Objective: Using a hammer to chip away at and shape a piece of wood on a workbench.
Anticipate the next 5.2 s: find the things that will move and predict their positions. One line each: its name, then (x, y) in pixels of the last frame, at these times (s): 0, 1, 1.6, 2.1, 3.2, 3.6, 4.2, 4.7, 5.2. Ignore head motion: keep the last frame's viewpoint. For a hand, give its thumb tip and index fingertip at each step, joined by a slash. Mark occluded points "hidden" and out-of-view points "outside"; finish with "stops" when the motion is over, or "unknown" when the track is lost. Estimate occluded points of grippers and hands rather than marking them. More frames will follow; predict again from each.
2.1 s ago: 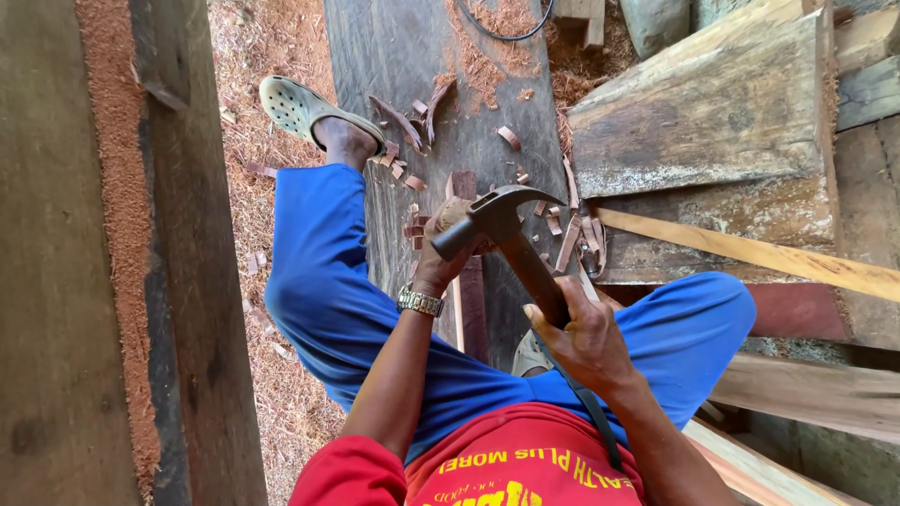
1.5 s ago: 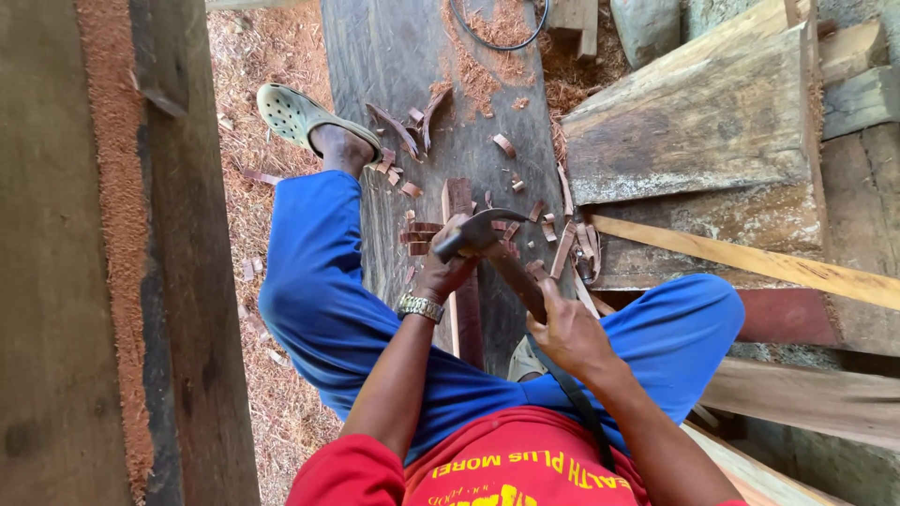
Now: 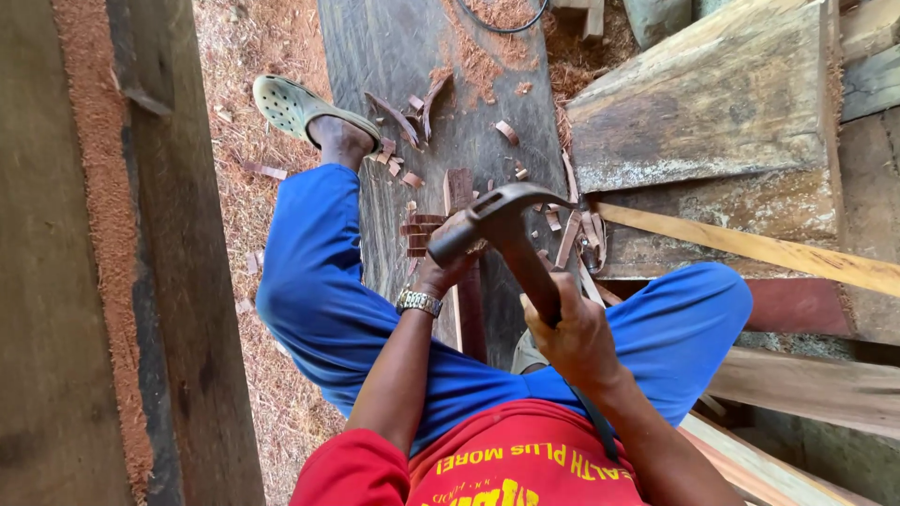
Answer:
claw hammer: (513, 246) (509, 246) (506, 236) (581, 273) (525, 334) (500, 360) (492, 358) (553, 294) (501, 309)
wooden-handled chisel: hidden (440, 213) (452, 213) (461, 218) (464, 208) stops
left hand: (482, 246)/(476, 222) (455, 221)/(453, 204) (479, 233)/(482, 225) (491, 215)/(475, 207) (364, 152)/(364, 152) (414, 368)/(411, 364) (497, 412)/(478, 402) (509, 429)/(525, 420) (416, 233)/(417, 216)
right hand: (523, 306)/(542, 286) (518, 311)/(540, 294) (520, 281)/(535, 269) (525, 287)/(556, 272) (557, 407)/(560, 381) (547, 438)/(541, 403) (529, 419)/(544, 392) (541, 346)/(553, 339) (521, 350)/(536, 344)

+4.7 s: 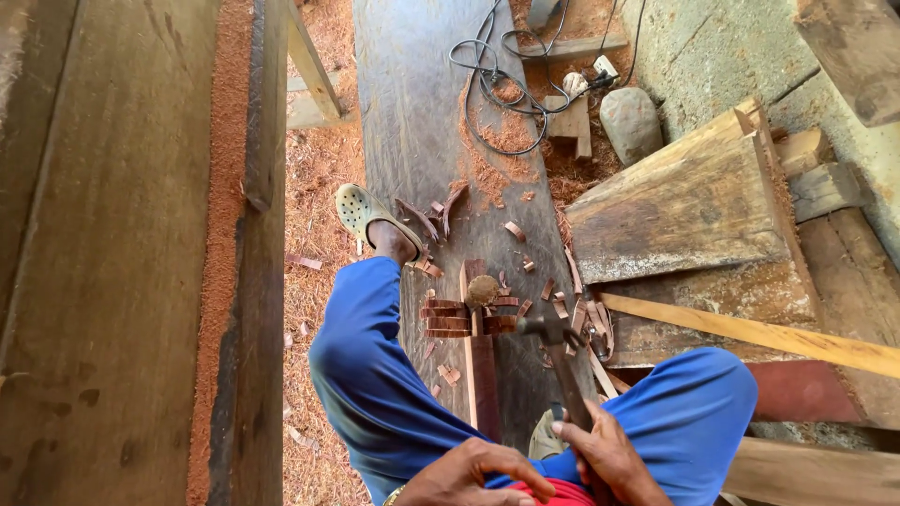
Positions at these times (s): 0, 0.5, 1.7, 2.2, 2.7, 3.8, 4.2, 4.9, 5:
claw hammer: (564, 372) (514, 387) (494, 379) (496, 384) (493, 381) (495, 380) (492, 373) stops
left hand: (528, 503)/(543, 496) (445, 313)/(445, 299) (416, 316)/(409, 301) (412, 340)/(406, 328) (420, 377)/(416, 365) (302, 437)/(309, 416) (343, 400)/(363, 391) (354, 464)/(360, 448) (350, 458)/(354, 442)
right hand: (555, 425)/(567, 419) (536, 430)/(550, 424) (500, 407)/(510, 387) (511, 420)/(511, 370) (514, 410)/(510, 365) (510, 412)/(507, 365) (510, 405)/(508, 360) (501, 403)/(510, 382) (498, 408)/(508, 389)

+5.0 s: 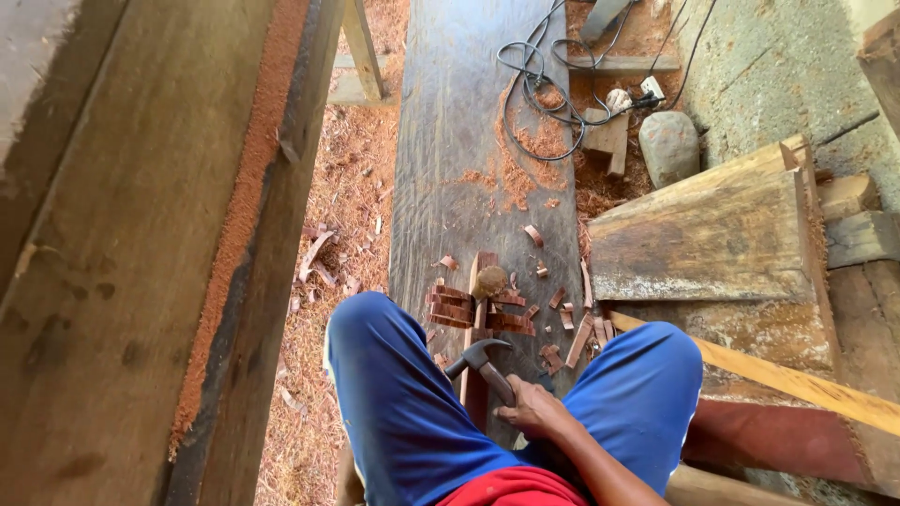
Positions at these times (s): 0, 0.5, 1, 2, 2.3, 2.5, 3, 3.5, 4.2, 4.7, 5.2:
claw hammer: (491, 374) (492, 376) (496, 371) (497, 370) (497, 368) (500, 368) (503, 370) (548, 346) (519, 280) (517, 283) (530, 278)
wooden-handled chisel: (489, 284) (489, 284) (489, 284) (494, 275) (437, 269) (417, 275) (438, 264) (473, 267) (490, 278) (486, 280) (496, 274)
left hand: (340, 433)/(346, 418) outside outside (510, 291)/(496, 247) (462, 271)/(455, 259) (428, 269)/(419, 261) (471, 265)/(450, 251) (504, 270)/(495, 259) (510, 287)/(506, 267) (506, 284)/(496, 258) (511, 283)/(506, 262)
right hand: (497, 408)/(510, 391) (489, 407)/(501, 397) (493, 405)/(508, 394) (509, 408)/(525, 389) (510, 406)/(528, 386) (510, 410)/(527, 392) (520, 414)/(537, 394) (547, 399)/(567, 391) (528, 337)/(549, 323) (532, 335)/(549, 316) (542, 333)/(552, 319)

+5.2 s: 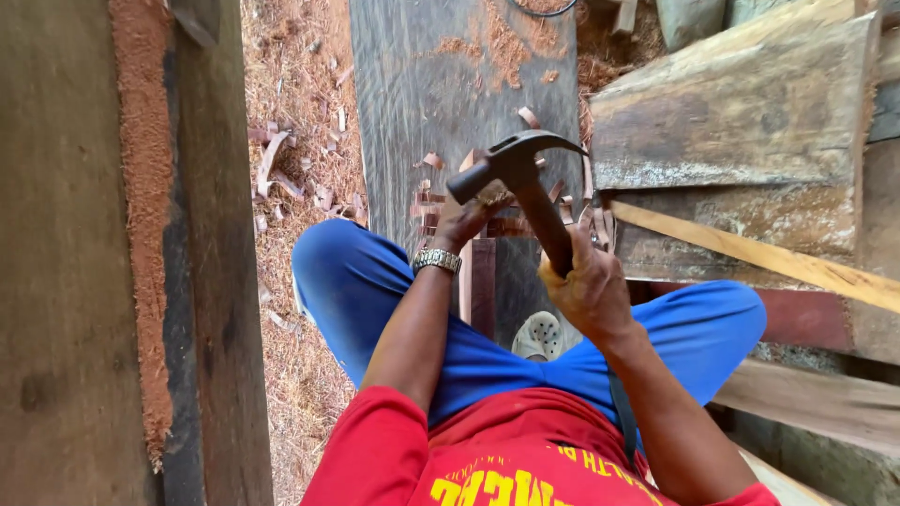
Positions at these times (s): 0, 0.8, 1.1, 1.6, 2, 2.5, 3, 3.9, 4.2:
claw hammer: (534, 201) (524, 218) (513, 228) (521, 232) (543, 250) (537, 242) (534, 228) (534, 214) (523, 238)
wooden-handled chisel: (489, 194) (482, 204) (477, 215) (459, 200) (462, 216) (459, 200) (483, 218) (489, 204) (487, 221)
left hand: (507, 204)/(500, 180) (504, 210)/(495, 197) (506, 205)/(508, 195) (491, 199)/(491, 190) (497, 214)/(489, 201) (477, 195)/(476, 186) (499, 217)/(496, 200) (515, 220)/(510, 197) (517, 218)/(512, 195)
right hand: (548, 263)/(560, 247) (542, 272)/(558, 256) (538, 271)/(558, 245) (544, 279)/(558, 256) (549, 297)/(570, 285) (548, 294)/(568, 281) (545, 280)/(564, 261) (545, 283)/(566, 265) (546, 281)/(563, 256)

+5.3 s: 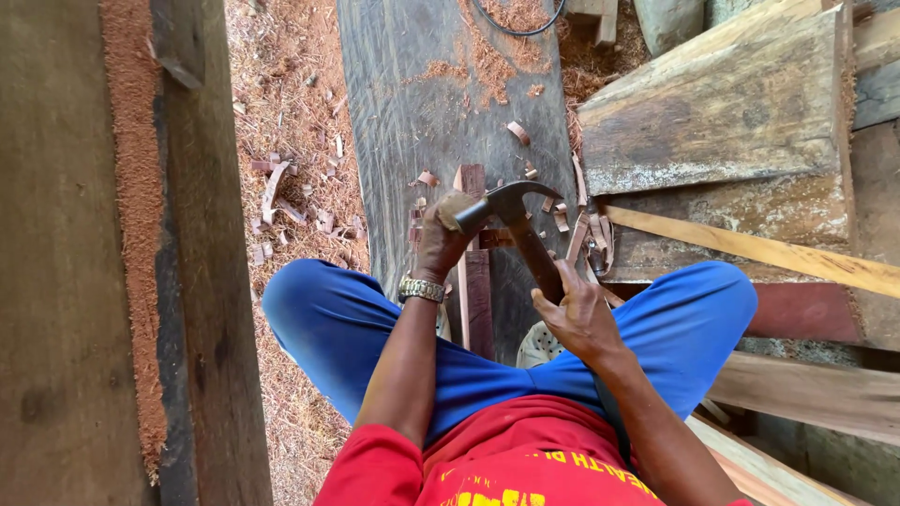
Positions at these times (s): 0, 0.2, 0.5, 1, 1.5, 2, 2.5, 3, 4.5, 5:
claw hammer: (527, 240) (529, 238) (520, 235) (510, 250) (537, 243) (509, 246) (502, 249) (507, 242) (659, 185) (652, 189)
wooden-handled chisel: (456, 214) (479, 222) (474, 222) (477, 240) (469, 221) (474, 241) (471, 244) (476, 235) (601, 186) (607, 184)
left hand: (481, 211)/(472, 201) (502, 224)/(490, 196) (492, 220)/(479, 188) (501, 238)/(493, 215) (502, 239)/(490, 215) (504, 236)/(495, 216) (506, 239)/(496, 226) (500, 240)/(496, 223) (542, 211)/(516, 185) (519, 224)/(523, 198)
right hand: (536, 292)/(549, 263) (536, 289)/(550, 268) (535, 289)/(549, 269) (539, 298)/(547, 263) (544, 289)/(559, 275) (532, 302)/(547, 272) (522, 301)/(536, 279) (520, 295)/(535, 272) (618, 230)/(621, 216) (625, 216)/(623, 206)

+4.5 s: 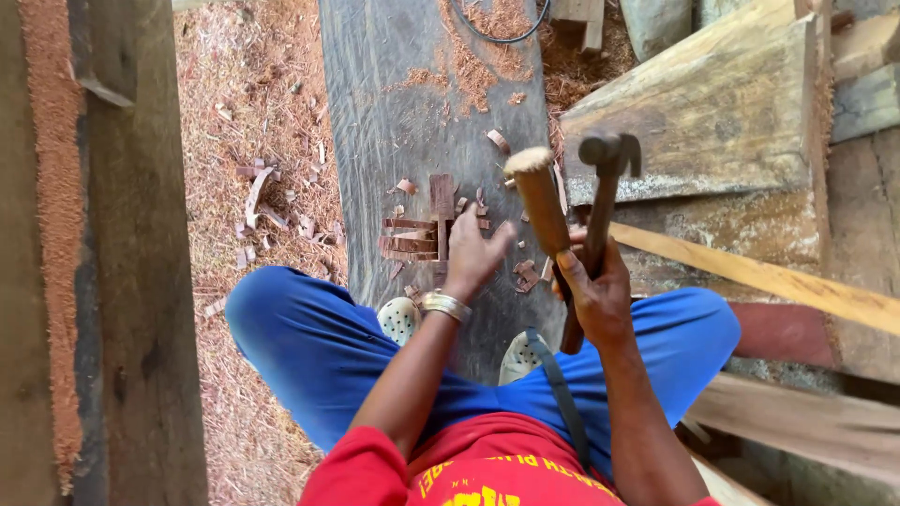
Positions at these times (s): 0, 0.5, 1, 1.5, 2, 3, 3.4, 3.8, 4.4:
claw hammer: (602, 211) (603, 211) (593, 212) (536, 207) (519, 204) (492, 188) stops
wooden-handled chisel: (544, 211) (557, 204) (551, 200) (513, 189) (495, 187) (467, 186) stops
notched reddish wooden board: (440, 267) (440, 267) (440, 267) (440, 267) (440, 267) (418, 263) (444, 274) (456, 282) (428, 291)
bunch of curved wood strips: (409, 240) (409, 240) (409, 240) (409, 240) (413, 231) (238, 197) stops
left hand: (501, 231)/(477, 204) (495, 238)/(499, 212) (495, 217)/(492, 210) (399, 165)/(388, 167) (410, 207)/(405, 216) (438, 253)/(409, 229) (407, 276)/(407, 277) (398, 283)/(415, 299) (380, 308)/(395, 333)
right hand: (559, 256)/(567, 241) (574, 240)/(576, 229) (564, 239)/(568, 230) (517, 220)/(521, 223) (503, 222)/(509, 224) (454, 214)/(465, 203) (442, 274)/(456, 252) (467, 285)/(474, 256) (450, 273)/(470, 261)

